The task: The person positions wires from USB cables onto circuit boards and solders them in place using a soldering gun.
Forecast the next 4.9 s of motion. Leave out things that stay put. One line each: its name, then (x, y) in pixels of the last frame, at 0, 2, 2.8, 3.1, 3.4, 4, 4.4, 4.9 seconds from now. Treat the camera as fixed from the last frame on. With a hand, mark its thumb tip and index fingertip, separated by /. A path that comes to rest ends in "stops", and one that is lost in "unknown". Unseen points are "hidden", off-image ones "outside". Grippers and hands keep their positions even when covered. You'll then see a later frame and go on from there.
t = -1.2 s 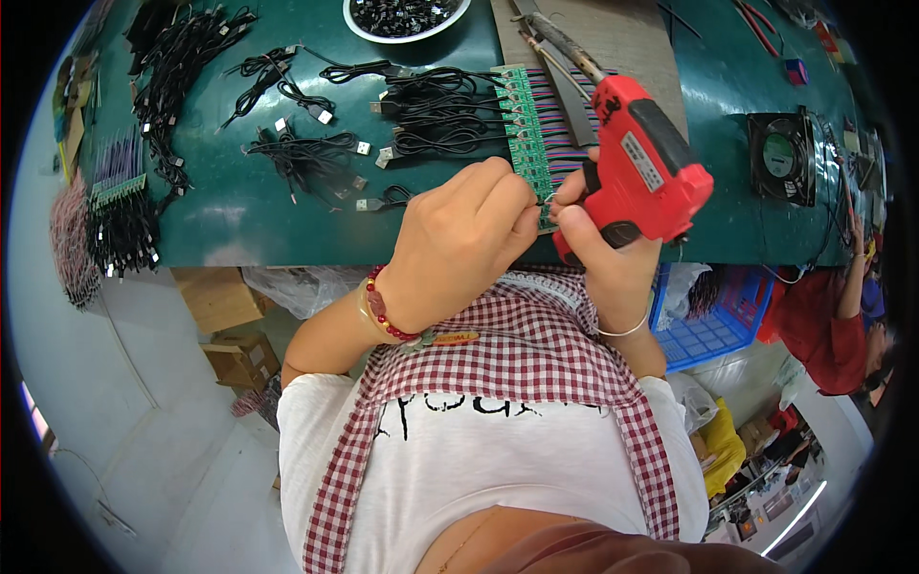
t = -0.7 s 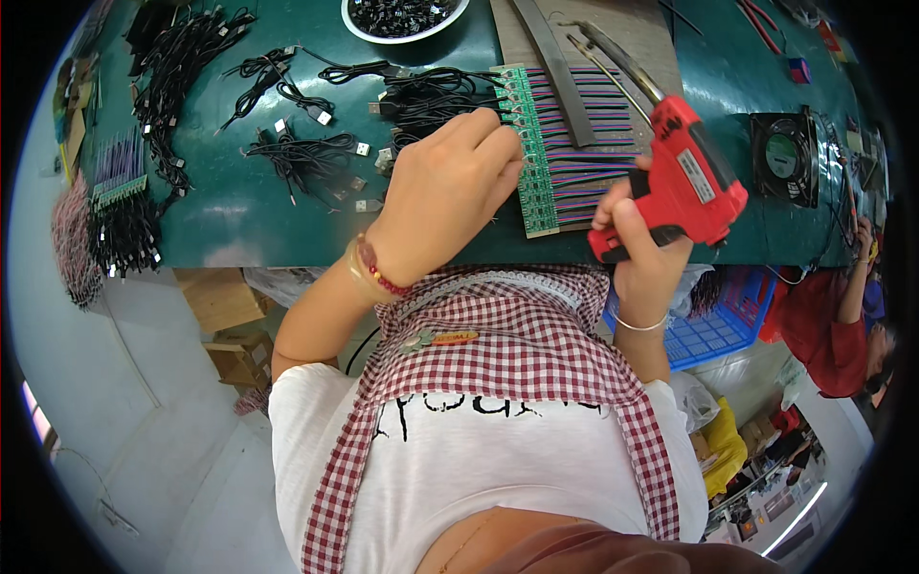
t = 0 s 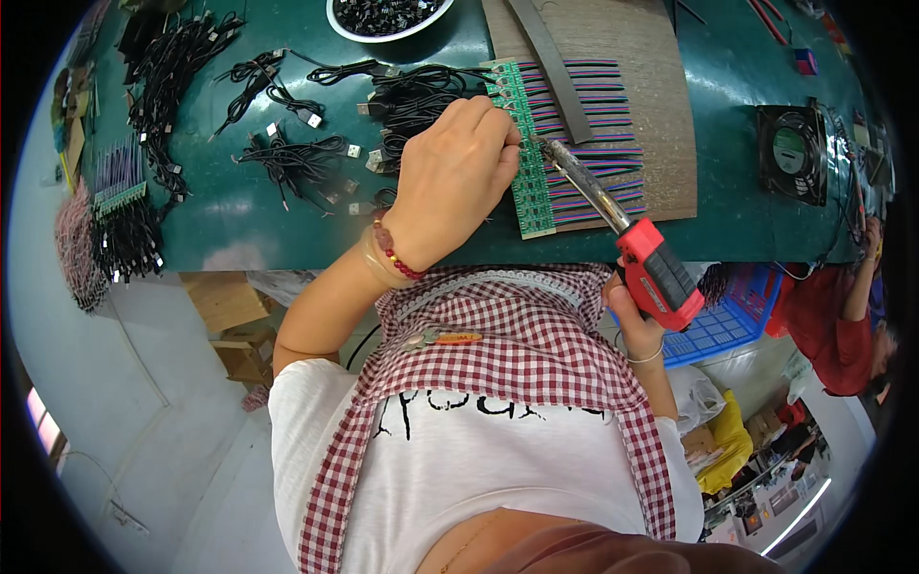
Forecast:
red soldering gun: (646, 258) (646, 271) (648, 270) (649, 271) (663, 268) (701, 270) (716, 256) (641, 168)
coiled black USB cable: (388, 158) hidden (390, 157) (390, 156) (391, 157) (386, 159) (421, 171) (421, 171)
coiled black USB cable: (382, 199) (382, 199) (382, 199) (382, 199) (382, 199) (382, 199) (468, 219) (495, 234)
right hand: (610, 289)/(620, 257) (609, 300)/(621, 266) (602, 300)/(611, 276) (609, 298)/(623, 263) (617, 292)/(632, 257) (650, 286)/(664, 250) (665, 274)/(676, 230) (563, 216)/(566, 199)

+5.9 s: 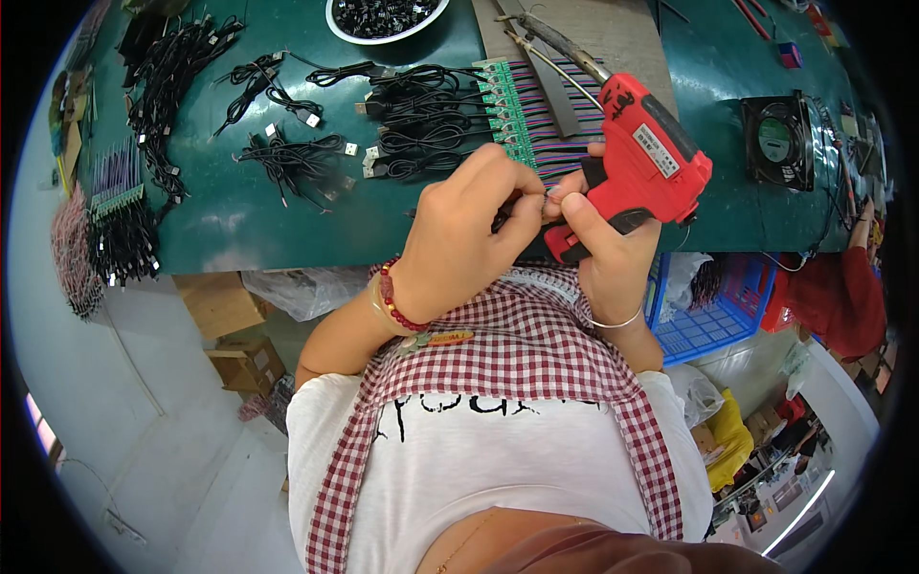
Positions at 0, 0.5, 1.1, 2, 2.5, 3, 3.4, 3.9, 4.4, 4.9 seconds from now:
red soldering gun: (642, 151) (662, 248) (633, 268) (635, 276) (644, 276) (692, 239) (710, 228) (612, 156) (583, 162) (598, 153)
coiled black USB cable: (503, 215) (388, 169) (388, 169) (388, 168) (389, 168) (417, 175) stops
coiled black USB cable: hidden hidden hidden hidden hidden hidden (293, 142) (425, 161) (425, 211) (528, 199)
left hand: (526, 196)/(525, 186) (505, 154)/(503, 148) (505, 156)/(504, 151) (510, 156)/(503, 151) (508, 156)/(504, 151) (300, 161)/(306, 135) (282, 159)/(284, 138) (433, 170)/(431, 144) (333, 215)/(284, 188) (514, 212)/(507, 202)
right hand: (575, 194)/(597, 150) (625, 277)/(632, 239) (593, 298)/(601, 284) (592, 304)/(600, 293) (604, 302)/(617, 264) (656, 264)/(654, 224) (673, 254)/(670, 211) (540, 210)/(557, 154) (511, 229)/(514, 215) (553, 196)/(585, 155)

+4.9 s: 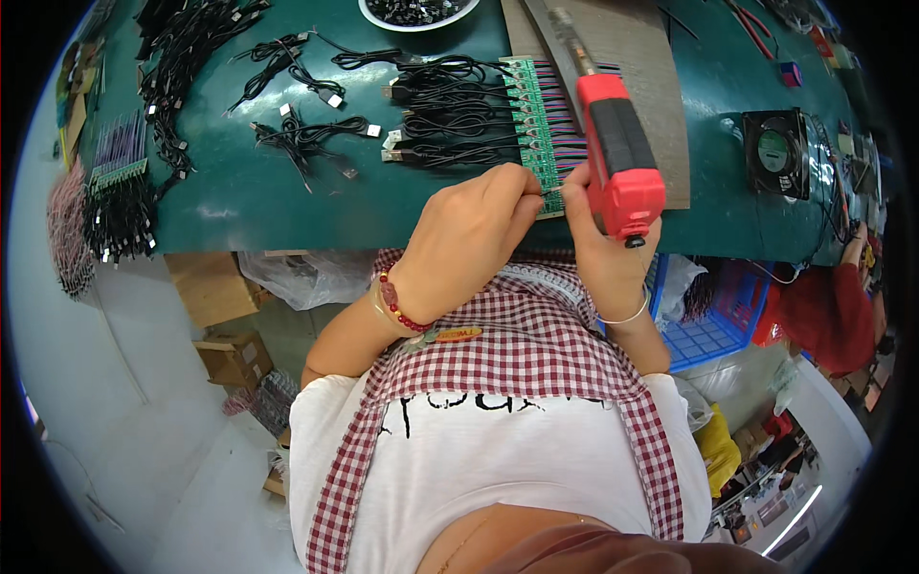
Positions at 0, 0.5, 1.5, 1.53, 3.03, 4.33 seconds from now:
red soldering gun: (615, 151) (640, 151) (639, 158) (637, 154) (634, 278) (645, 281)
coiled black USB cable: (547, 191) (501, 219) (443, 180) (444, 180) (425, 167) (424, 164)
left hand: (533, 202)/(527, 191) (543, 207)/(535, 202) (534, 200)/(538, 192) (535, 202)/(539, 194) (516, 164)/(522, 153) (516, 162)/(520, 155)
right hand: (569, 190)/(603, 152) (567, 201)/(574, 182) (567, 209)/(593, 159) (567, 205)/(586, 167) (593, 306)/(603, 289) (602, 306)/(613, 291)

